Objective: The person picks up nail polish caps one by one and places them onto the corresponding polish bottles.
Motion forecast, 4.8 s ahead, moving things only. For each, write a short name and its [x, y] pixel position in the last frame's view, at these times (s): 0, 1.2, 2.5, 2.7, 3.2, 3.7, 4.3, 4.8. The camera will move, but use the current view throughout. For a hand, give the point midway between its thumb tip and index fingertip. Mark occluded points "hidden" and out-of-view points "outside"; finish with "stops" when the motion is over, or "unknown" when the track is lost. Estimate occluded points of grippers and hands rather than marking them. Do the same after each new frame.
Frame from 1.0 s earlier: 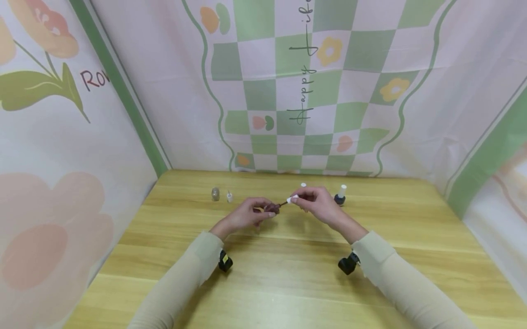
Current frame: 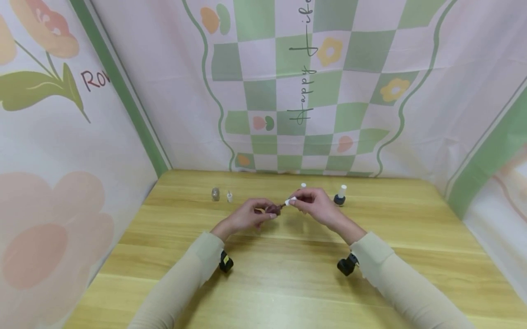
white cap with dark brush: [291, 201] [289, 203] [289, 209] stops
right hand: [301, 201] [298, 203] [300, 208] [304, 211] [307, 209] [303, 210] stops

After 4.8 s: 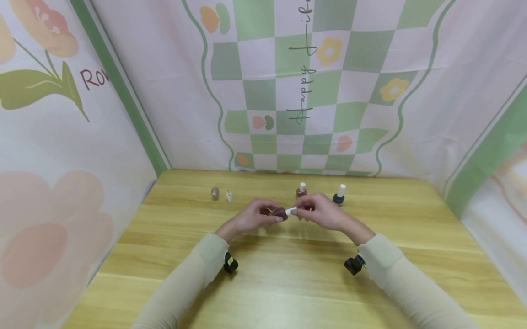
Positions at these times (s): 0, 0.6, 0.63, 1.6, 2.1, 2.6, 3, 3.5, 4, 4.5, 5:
dark maroon nail polish bottle: [280, 214] [280, 214] [280, 214] [281, 214] [282, 213] [283, 215] [284, 214] [285, 213] [283, 212] [280, 206] [277, 198]
white cap with dark brush: [291, 211] [291, 212] [291, 212] [291, 212] [293, 211] [292, 211] [292, 207] [289, 205] [286, 203] [283, 198] [278, 190]
left hand: [294, 216] [293, 218] [293, 218] [296, 217] [296, 217] [297, 217] [297, 216] [297, 216] [294, 213] [291, 209] [288, 200]
right hand: [304, 213] [303, 211] [303, 212] [305, 213] [303, 213] [303, 213] [302, 208] [299, 205] [296, 203] [293, 198] [288, 190]

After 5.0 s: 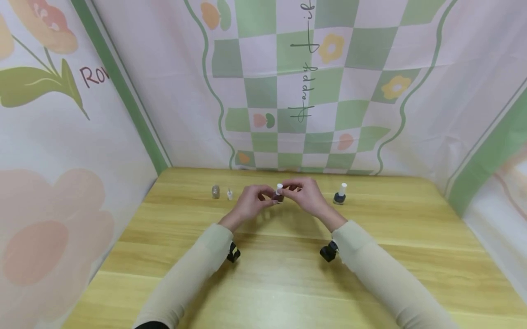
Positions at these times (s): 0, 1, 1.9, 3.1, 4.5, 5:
dark maroon nail polish bottle: [278, 196] [270, 191] stops
white cap with dark brush: [279, 188] [271, 183] [267, 185] stops
left hand: [289, 199] [279, 190] [275, 192] [265, 200] [223, 187] [224, 188]
right hand: [289, 189] [281, 183] [277, 185] [289, 192] [261, 197] [250, 193]

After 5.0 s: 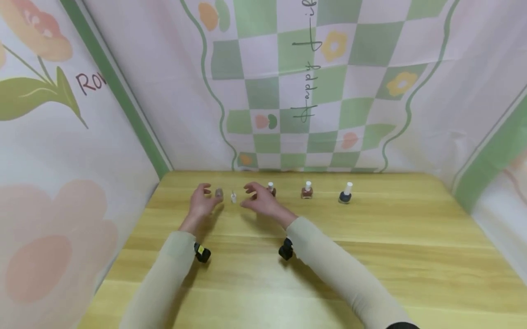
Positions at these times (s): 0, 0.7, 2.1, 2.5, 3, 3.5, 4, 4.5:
gray-beige nail polish bottle: [219, 195] [218, 193] [219, 193] [219, 192] [224, 193] [233, 197] [243, 200] [251, 205]
white cap with pale brush: [233, 198] [233, 199] [235, 201] [243, 201] [252, 201] [262, 202] [271, 203] [283, 203]
left hand: [227, 191] [232, 191] [231, 195] [232, 193] [238, 194] [248, 200] [257, 203] [266, 209]
right hand: [254, 195] [244, 196] [245, 202] [252, 203] [261, 203] [271, 203] [279, 205] [291, 204]

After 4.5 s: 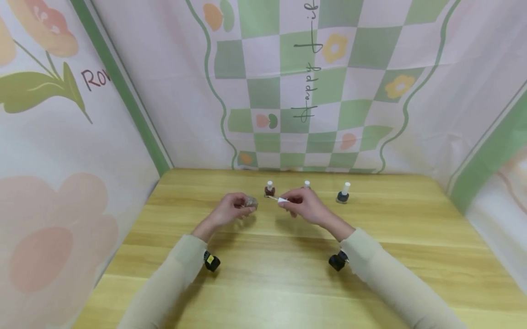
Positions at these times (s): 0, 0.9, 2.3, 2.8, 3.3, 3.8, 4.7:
gray-beige nail polish bottle: [250, 203] [262, 209] [266, 211] [267, 211] [267, 213] [269, 214] [272, 215]
left hand: [265, 207] [278, 214] [282, 215] [282, 216] [282, 217] [284, 218] [287, 219]
right hand: [290, 202] [301, 197] [299, 200] [299, 202] [297, 204] [295, 206] [293, 209]

